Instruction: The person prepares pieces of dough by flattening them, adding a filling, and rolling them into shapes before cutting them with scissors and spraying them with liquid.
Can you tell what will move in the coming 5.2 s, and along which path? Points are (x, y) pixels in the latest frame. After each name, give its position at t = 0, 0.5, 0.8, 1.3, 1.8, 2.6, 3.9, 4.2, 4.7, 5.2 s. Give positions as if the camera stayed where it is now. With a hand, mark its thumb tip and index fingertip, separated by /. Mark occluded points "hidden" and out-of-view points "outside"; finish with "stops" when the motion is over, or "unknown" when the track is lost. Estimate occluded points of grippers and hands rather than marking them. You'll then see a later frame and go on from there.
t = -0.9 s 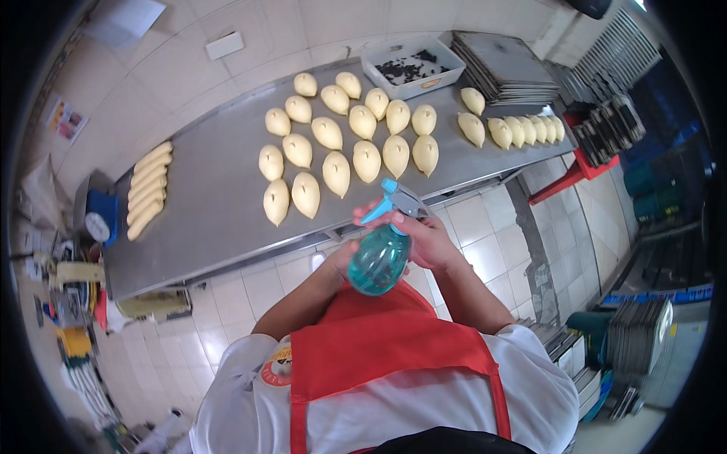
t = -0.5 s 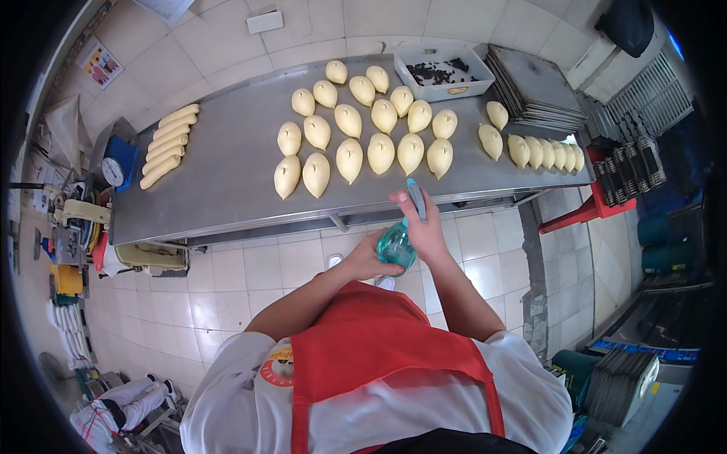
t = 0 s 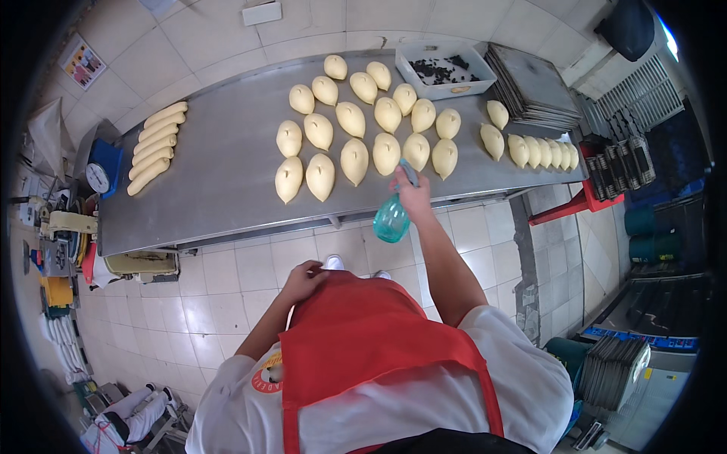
teal spray bottle: (394, 215) (335, 147) (320, 196) (400, 208) (506, 194) (498, 179) (390, 240) (469, 216) (479, 108) (476, 99)
left hand: (327, 275)/(322, 265) (286, 283)/(283, 280) (285, 291)/(282, 290) (294, 279)/(292, 279) (335, 275)/(329, 277) (383, 254)/(371, 251) (296, 297)/(297, 299) (312, 271)/(310, 273) (439, 202)/(429, 200) (503, 164)/(499, 147)
right hand: (395, 166)/(392, 173) (330, 100)/(330, 109) (296, 154)/(304, 163) (399, 164)/(400, 167) (529, 165)/(522, 171) (509, 141)/(503, 147) (362, 204)/(370, 203) (461, 175)/(463, 182) (477, 88)/(481, 87) (553, 164)/(557, 156)

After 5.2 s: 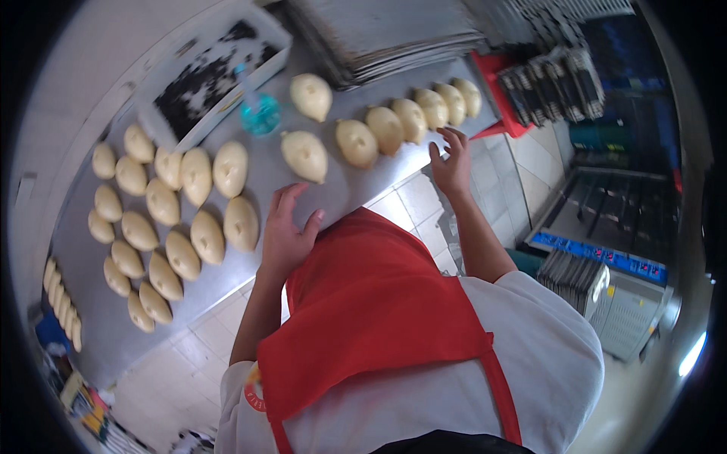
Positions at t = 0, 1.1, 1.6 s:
oval slit dough piece: (468, 98) (516, 48) outside
oval slit dough piece: (451, 103) (476, 95) (360, 3)
left hand: (317, 214)/(305, 186) (477, 118)/(476, 91) (367, 16)/outside
right hand: (430, 143)/(437, 127) (518, 59)/(501, 33) (411, 6)/outside

